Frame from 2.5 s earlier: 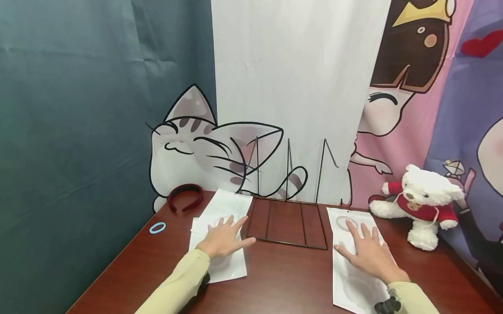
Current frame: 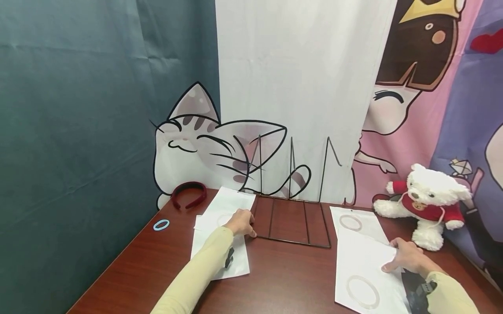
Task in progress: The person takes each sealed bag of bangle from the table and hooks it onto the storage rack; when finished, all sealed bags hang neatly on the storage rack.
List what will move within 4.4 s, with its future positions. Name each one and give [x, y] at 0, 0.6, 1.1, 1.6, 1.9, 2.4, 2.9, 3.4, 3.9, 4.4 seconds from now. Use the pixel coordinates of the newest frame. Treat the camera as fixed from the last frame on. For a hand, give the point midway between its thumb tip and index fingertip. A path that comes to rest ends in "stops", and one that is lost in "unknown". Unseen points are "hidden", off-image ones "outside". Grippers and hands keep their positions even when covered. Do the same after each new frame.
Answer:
white sealed bag with bangle: [369, 274] [366, 272] [361, 268] [349, 259] [343, 251] [339, 237] [340, 210] [340, 204] [333, 189] [328, 177]
right hand: [388, 260] [381, 241] [373, 230] [363, 219] [361, 213] [356, 203] [362, 177] [359, 172] [350, 163] [342, 161]

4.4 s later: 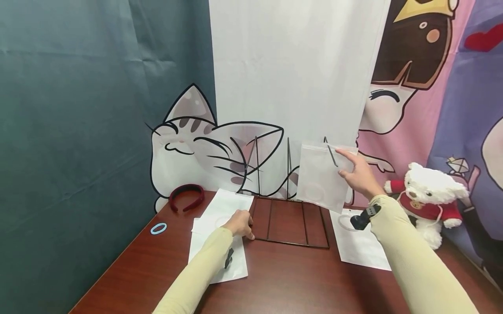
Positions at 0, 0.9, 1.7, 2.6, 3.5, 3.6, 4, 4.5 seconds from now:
white sealed bag with bangle: [325, 177] [323, 167] stops
white sealed bag with pink bangle: [359, 239] [359, 239] [359, 239] [357, 235] [376, 200] [374, 201] [365, 211] [351, 205]
right hand: [339, 161] [342, 183] [366, 228] [370, 229] [395, 193] [395, 194] [385, 203] [372, 199]

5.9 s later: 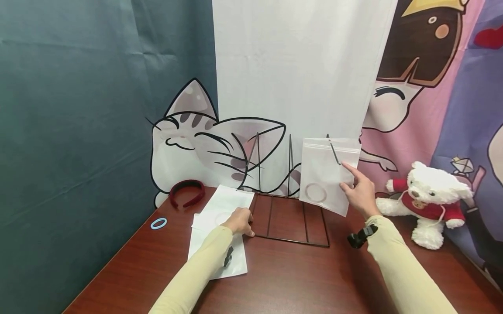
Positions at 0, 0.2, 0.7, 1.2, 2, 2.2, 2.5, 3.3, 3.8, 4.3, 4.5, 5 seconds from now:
white sealed bag with pale bangle: [225, 208] [225, 208] [225, 208] [225, 208] [225, 208] [225, 208] [225, 208] [228, 213] [221, 215] [220, 220] [221, 219] [233, 215]
white sealed bag with pale bangle: [220, 247] [220, 247] [220, 247] [220, 247] [220, 247] [220, 247] [218, 250] [234, 264] stops
left hand: [252, 229] [252, 229] [253, 230] [252, 229] [201, 218] [200, 221] [200, 222] [203, 219] [202, 215] [209, 224] [209, 220] [216, 220]
right hand: [342, 173] [340, 173] [339, 192] [325, 229] [322, 238] stops

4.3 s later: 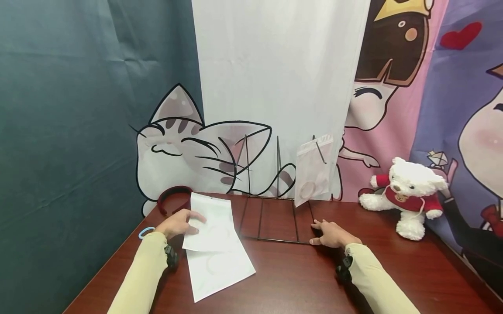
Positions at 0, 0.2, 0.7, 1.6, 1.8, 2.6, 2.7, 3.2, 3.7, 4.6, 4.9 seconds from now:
white sealed bag with pale bangle: [209, 223] [209, 222] [220, 217] [268, 212] [270, 211] [267, 211] [267, 210] [273, 201] [272, 187] [276, 179] [275, 176]
left hand: [199, 229] [198, 225] [205, 223] [251, 222] [253, 221] [253, 218] [254, 217] [261, 208] [261, 193] [264, 182] [265, 179]

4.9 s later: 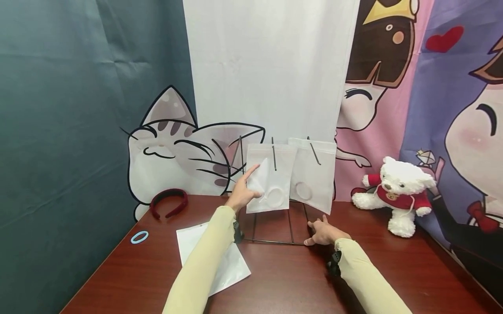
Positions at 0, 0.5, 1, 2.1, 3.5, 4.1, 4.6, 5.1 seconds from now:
white sealed bag with pale bangle: [219, 263] [219, 263] [219, 263] [219, 263] [208, 239] [225, 208] [229, 204] [230, 203]
left hand: [259, 180] [252, 186] [231, 206] [186, 231] [189, 207] [205, 185] [210, 177] [212, 173]

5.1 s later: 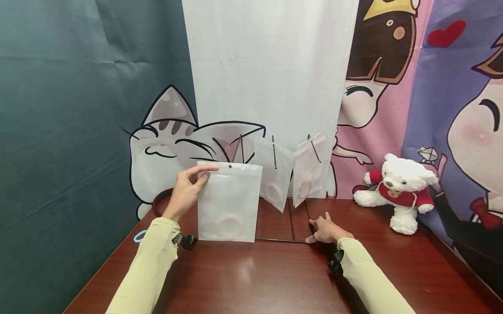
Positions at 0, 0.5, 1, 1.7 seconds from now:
white sealed bag with pale bangle: [229, 201] [232, 195] [235, 181] hidden
left hand: [212, 171] [216, 168] [223, 162] unknown

